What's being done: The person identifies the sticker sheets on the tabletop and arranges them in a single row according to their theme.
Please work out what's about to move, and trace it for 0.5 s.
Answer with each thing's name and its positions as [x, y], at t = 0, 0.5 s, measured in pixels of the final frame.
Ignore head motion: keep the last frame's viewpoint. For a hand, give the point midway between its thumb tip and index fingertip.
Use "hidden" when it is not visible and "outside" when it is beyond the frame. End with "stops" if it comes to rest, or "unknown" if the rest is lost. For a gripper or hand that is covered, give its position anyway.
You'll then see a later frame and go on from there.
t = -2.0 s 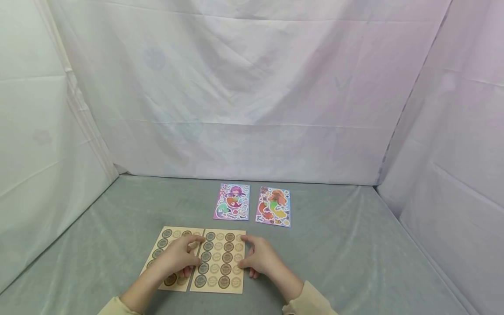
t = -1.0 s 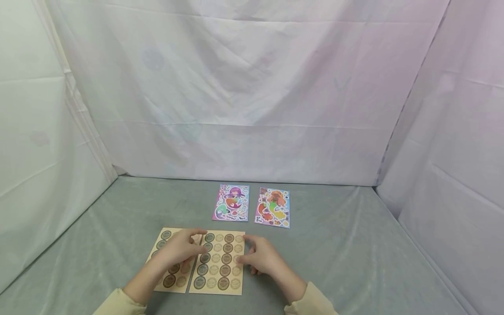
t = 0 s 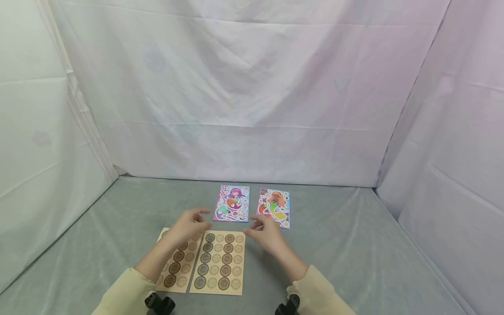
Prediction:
left hand: [209, 219] [209, 208]

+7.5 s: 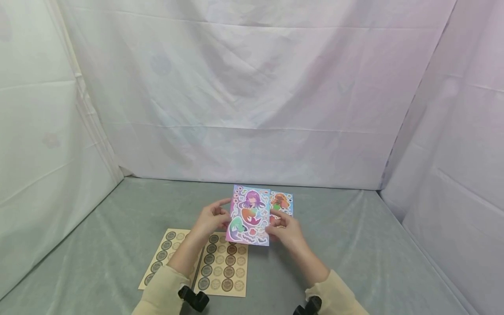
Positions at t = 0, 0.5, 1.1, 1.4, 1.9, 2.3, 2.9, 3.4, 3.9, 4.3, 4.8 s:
purple-haired mermaid sticker sheet: [250, 215] [253, 219] [259, 224] [262, 226] [268, 231] [273, 237] [281, 245] [286, 251] [288, 256] [288, 260] [290, 263]
left hand: [230, 211] [234, 213] [240, 218] [242, 219] [248, 223] [253, 230] [261, 238] [266, 245] [267, 250] [268, 256] [270, 260]
right hand: [269, 222] [273, 225] [279, 228] [282, 231] [288, 236] [294, 242] [303, 249] [308, 254] [310, 256] [309, 259] [310, 262]

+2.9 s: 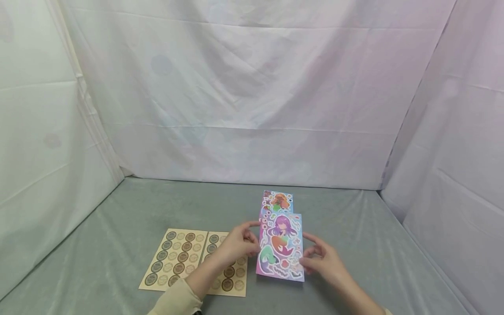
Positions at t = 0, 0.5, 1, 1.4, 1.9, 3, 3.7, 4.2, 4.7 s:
purple-haired mermaid sticker sheet: [281, 245] [286, 251] [288, 255] [288, 260] [290, 263] stops
left hand: [261, 238] [267, 245] [268, 250] [269, 255] [270, 260] [273, 262] stops
right hand: [303, 249] [309, 254] [310, 256] [310, 259] [310, 262] [312, 264] stops

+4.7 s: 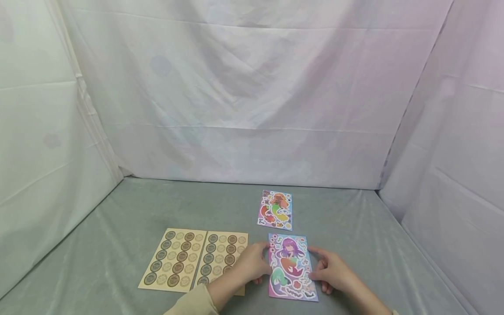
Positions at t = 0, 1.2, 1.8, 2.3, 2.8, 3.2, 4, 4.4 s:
left hand: [272, 262] [276, 256] [276, 245] [274, 236] [270, 226] [267, 217] [264, 208] [263, 209]
right hand: [310, 265] [310, 259] [307, 249] [305, 238] [305, 230] [304, 222] [299, 215] [295, 214]

